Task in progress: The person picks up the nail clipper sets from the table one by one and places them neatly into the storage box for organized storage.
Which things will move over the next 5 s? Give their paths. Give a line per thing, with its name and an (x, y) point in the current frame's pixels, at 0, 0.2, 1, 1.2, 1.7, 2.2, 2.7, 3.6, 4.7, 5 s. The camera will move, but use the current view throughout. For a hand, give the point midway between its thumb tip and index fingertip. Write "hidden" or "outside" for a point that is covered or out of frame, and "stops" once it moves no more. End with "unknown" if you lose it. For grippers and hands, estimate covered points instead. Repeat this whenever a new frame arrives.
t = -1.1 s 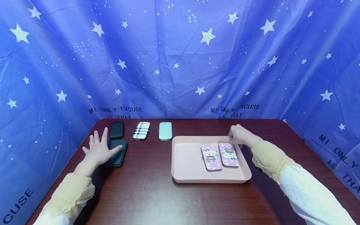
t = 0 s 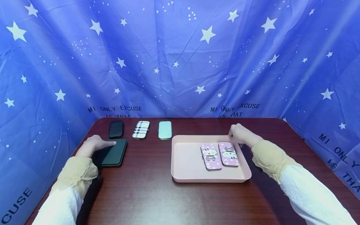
dark green nail clipper case: (112, 153) (113, 152) (113, 152) (113, 151) (113, 148) (119, 142) (127, 133) (146, 130) (178, 138) (185, 142)
left hand: (110, 143) (110, 142) (113, 143) (113, 142) (111, 141) (119, 137) (126, 128) (147, 124) (178, 131) (184, 133)

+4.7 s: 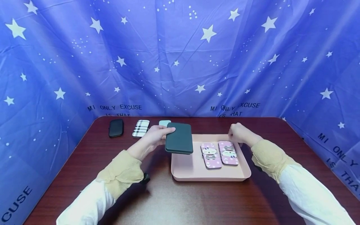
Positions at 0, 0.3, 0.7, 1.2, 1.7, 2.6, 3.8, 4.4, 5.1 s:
dark green nail clipper case: (179, 137) (185, 141) (189, 147) (190, 151) (190, 153) (189, 157) stops
left hand: (179, 130) (184, 132) (188, 137) (190, 140) (188, 141) (194, 148) (194, 148) (195, 144) (197, 132)

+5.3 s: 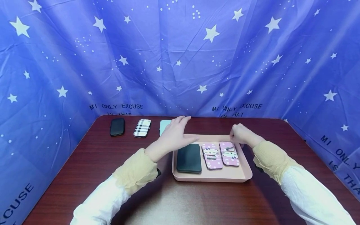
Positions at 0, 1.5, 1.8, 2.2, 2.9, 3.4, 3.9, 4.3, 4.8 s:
left hand: (199, 127) (182, 114) (182, 116) unknown

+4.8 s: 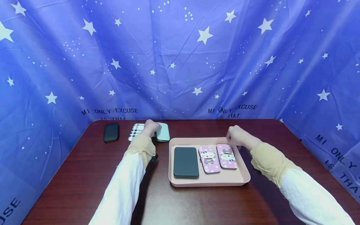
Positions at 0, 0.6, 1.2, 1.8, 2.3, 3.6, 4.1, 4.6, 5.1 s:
mint green nail clipper case: (163, 132) (162, 124) (164, 113) (178, 114) (198, 122) (225, 146) (226, 153) (228, 155) (230, 154)
left hand: (163, 127) (162, 118) (165, 108) (179, 106) (199, 113) (225, 138) (227, 146) (229, 147) (232, 147)

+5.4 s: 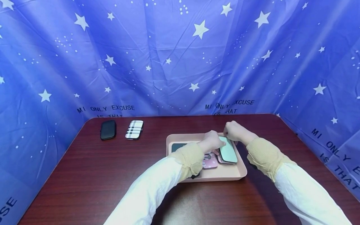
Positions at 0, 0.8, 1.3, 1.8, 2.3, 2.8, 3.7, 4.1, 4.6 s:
left hand: (228, 145) (226, 144) (222, 143) (204, 123) (163, 112) (145, 109) (138, 119) (139, 125) (139, 127)

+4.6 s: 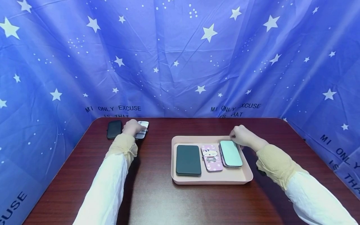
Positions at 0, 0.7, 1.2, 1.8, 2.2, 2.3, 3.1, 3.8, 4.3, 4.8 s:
white plaid nail clipper case: (141, 130) (141, 129) (141, 129) (141, 128) (142, 125) (143, 124) (146, 117) (157, 115) (168, 117) (181, 119)
left hand: (145, 128) (144, 128) (142, 126) (141, 125) (141, 122) (142, 121) (146, 114) (156, 112) (167, 113) (180, 116)

